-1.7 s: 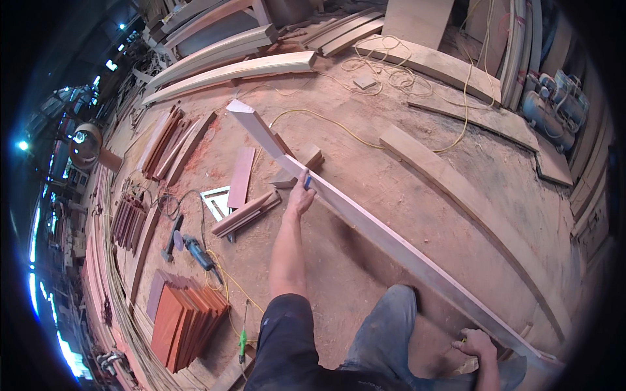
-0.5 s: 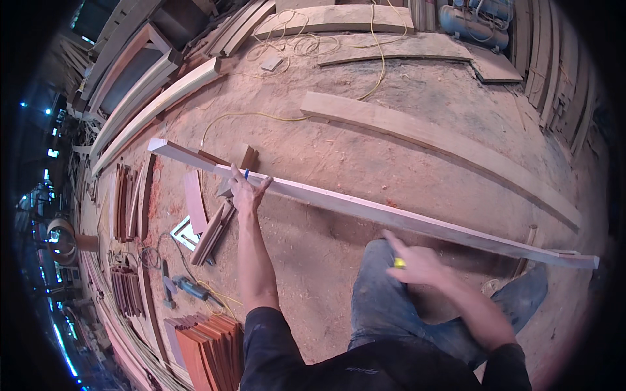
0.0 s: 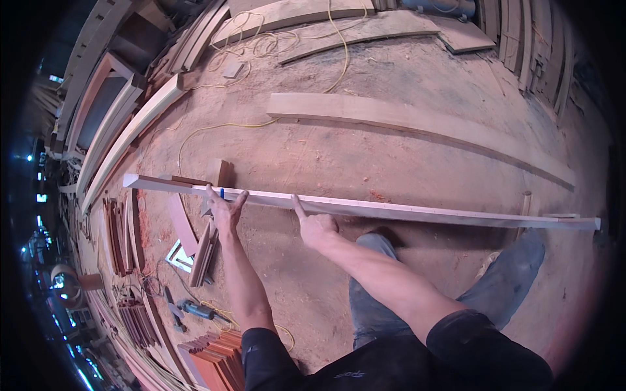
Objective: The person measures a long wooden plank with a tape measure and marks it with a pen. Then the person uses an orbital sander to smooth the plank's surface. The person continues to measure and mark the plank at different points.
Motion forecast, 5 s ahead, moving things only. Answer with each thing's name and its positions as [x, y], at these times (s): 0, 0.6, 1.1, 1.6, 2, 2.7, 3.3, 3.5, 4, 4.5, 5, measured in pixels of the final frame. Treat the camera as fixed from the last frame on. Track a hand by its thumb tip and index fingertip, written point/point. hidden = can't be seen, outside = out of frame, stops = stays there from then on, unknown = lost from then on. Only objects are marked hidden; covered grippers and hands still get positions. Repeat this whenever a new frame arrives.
blue pen: [222, 194] [222, 191] [326, 185] [324, 183] [320, 181] [427, 192] [419, 189] [416, 187] [414, 185] [491, 199] [484, 197]
left hand: [246, 193]/[205, 186] [247, 190]/[208, 178] [343, 204]/[324, 180] [338, 202]/[322, 177] [334, 200]/[318, 175] [438, 211]/[423, 185] [432, 209]/[415, 183] [430, 209]/[413, 180] [427, 205]/[410, 178] [503, 215]/[486, 194] [497, 213]/[476, 192]
right hand: [311, 230]/[301, 194] [305, 230]/[297, 195] [305, 236]/[305, 231] [349, 262]/[357, 219] [384, 239]/[392, 200] [366, 232]/[364, 229] [436, 247]/[460, 217] [454, 237]/[476, 206] [451, 236]/[468, 203] [447, 231]/[459, 208] [450, 233]/[468, 209]

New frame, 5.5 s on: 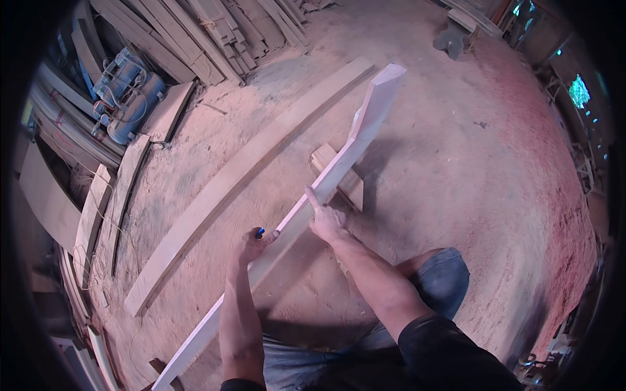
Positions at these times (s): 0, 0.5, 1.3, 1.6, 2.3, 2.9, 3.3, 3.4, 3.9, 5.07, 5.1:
yellow tape measure: hidden hidden [358, 189] [320, 201] [228, 335] outside outside outside [215, 376] [214, 370] [214, 370]
blue pen: [260, 232] [259, 231] [269, 327] [266, 307] [270, 309] outside outside outside outside [249, 390] [247, 387]
left hand: [277, 233]/[259, 229] [277, 233]/[260, 231] [264, 348]/[250, 348] [259, 339]/[247, 337] [258, 343]/[245, 341] outside outside outside outside outside outside
right hand: [312, 221]/[308, 185] [310, 223]/[309, 187] [334, 195]/[343, 191] [298, 215]/[309, 210] [234, 349]/[237, 332] outside/[220, 386] outside outside [229, 371]/[227, 366] [232, 378]/[223, 372] [232, 379]/[224, 373]

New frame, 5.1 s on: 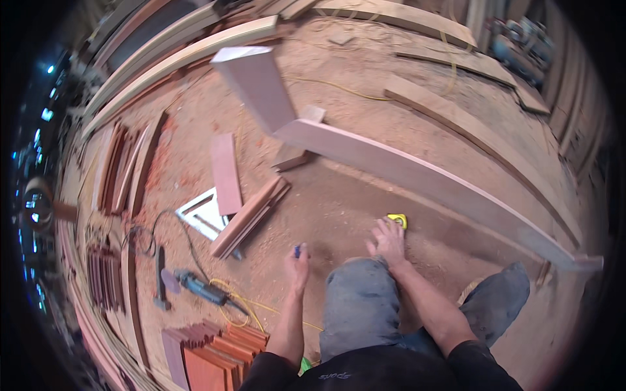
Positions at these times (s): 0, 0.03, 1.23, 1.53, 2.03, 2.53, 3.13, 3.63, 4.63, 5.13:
blue pen: [297, 251] [306, 249] [375, 261] [359, 256] [307, 251] [281, 263] hidden hidden hidden hidden
blue corded disc sander: [201, 287] [201, 287] [201, 287] [201, 287] [201, 287] [193, 281] [311, 280] [564, 195] [407, 159] [436, 161]
left hand: [300, 246]/[304, 251] [312, 243]/[315, 246] [382, 267]/[380, 266] [367, 263]/[365, 261] [314, 258]/[309, 256] [214, 279]/[200, 281] [314, 162]/[303, 132] [480, 249]/[487, 202] [280, 29]/[270, 23] [272, 41]/[264, 42]
right hand: [371, 242]/[374, 228] [369, 243]/[373, 230] [475, 228]/[476, 220] [451, 225]/[450, 217] [453, 228]/[452, 221] [459, 244]/[460, 237] [338, 200]/[329, 160] [531, 188]/[526, 173] [380, 187]/[418, 176] [404, 185]/[436, 179]

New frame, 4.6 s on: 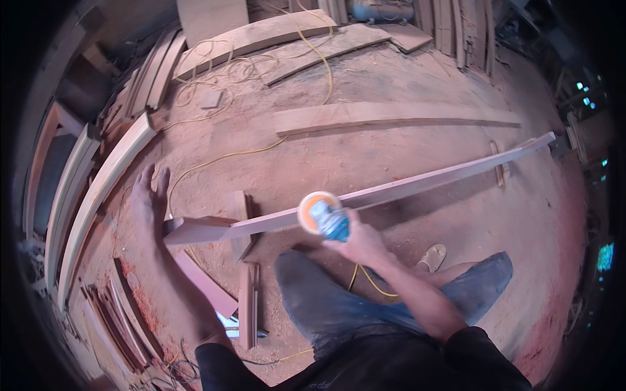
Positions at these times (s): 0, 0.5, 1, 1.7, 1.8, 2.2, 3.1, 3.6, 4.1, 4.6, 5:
blue corded disc sander: [335, 225] [359, 206] [454, 198] [274, 229] [259, 232] [289, 224] [419, 200] [350, 212] [462, 194] [503, 179] [487, 182]
left hand: [167, 172]/[154, 167] [167, 180]/[159, 181] [161, 181]/[153, 182] [179, 172]/[170, 172] [179, 172]/[170, 171] [175, 172]/[168, 173] [164, 178]/[157, 179] [155, 174]/[150, 173] [331, 176]/[324, 174] [340, 176]/[328, 178] [344, 176]/[331, 179]
right hand: [327, 243]/[349, 209] [343, 228]/[364, 199] [441, 190]/[454, 188] [283, 243]/[304, 210] [272, 246]/[292, 212] [295, 238]/[318, 207] [405, 205]/[424, 193] [335, 234]/[358, 204] [438, 197]/[452, 186] [495, 170]/[497, 171] [474, 185]/[481, 175]

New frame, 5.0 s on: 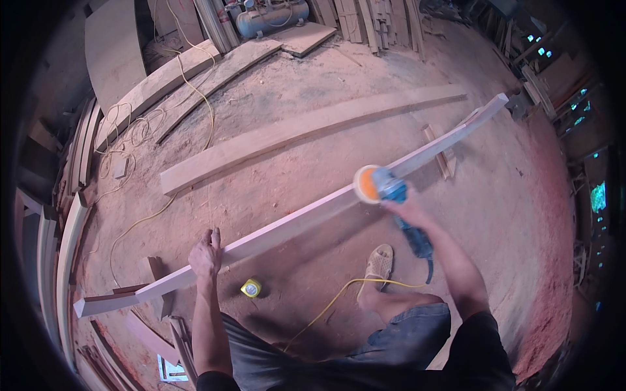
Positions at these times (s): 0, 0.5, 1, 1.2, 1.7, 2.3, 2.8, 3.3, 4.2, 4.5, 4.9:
blue corded disc sander: [394, 199] [357, 206] [446, 166] [461, 160] [454, 160] [470, 156] [421, 175] [300, 230] [156, 294] [171, 284] [312, 234]
left hand: [216, 231]/[211, 233] [212, 230]/[210, 234] [201, 235]/[200, 243] [197, 237]/[197, 247] [196, 241]/[191, 251] [197, 242]/[191, 249] [200, 238]/[203, 245] [177, 292]/[181, 282] [218, 319]/[214, 310] [217, 319]/[214, 311] [219, 315]/[219, 309]
right hand: [384, 203]/[400, 182] [345, 220]/[364, 188] [437, 160]/[443, 152] [454, 150]/[458, 147] [448, 157]/[454, 147] [462, 145]/[467, 142] [413, 177]/[420, 158] [289, 248]/[307, 208] [156, 311]/[162, 277] [170, 301]/[181, 268] [295, 238]/[329, 214]

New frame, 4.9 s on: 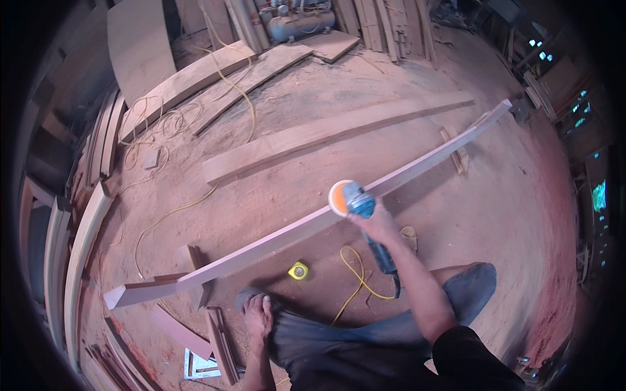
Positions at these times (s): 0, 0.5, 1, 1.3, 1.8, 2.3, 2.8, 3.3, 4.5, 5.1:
yellow tape measure: [298, 271] [298, 271] [298, 271] [298, 271] [298, 271] [298, 271] [298, 271] [294, 272] [235, 346] [242, 322]
blue corded disc sander: [364, 213] [428, 193] [365, 241] [306, 253] [381, 207] [412, 239] [410, 233] [397, 240] [380, 262] [380, 262]
left hand: [266, 300]/[264, 295] [264, 287]/[262, 285] [286, 295]/[276, 286] [279, 300]/[268, 291] [281, 298]/[270, 291] [384, 253]/[376, 240] [395, 253]/[394, 237] [318, 261]/[314, 252] [233, 323]/[238, 327] [244, 294]/[244, 296]
right hand: [351, 216]/[376, 197] [415, 183]/[415, 182] [337, 238]/[355, 211] [297, 265]/[313, 232] [362, 215]/[384, 198] [437, 221]/[419, 217] [416, 241]/[401, 243] [377, 233]/[375, 233] [438, 162]/[432, 163] [396, 167]/[391, 169]

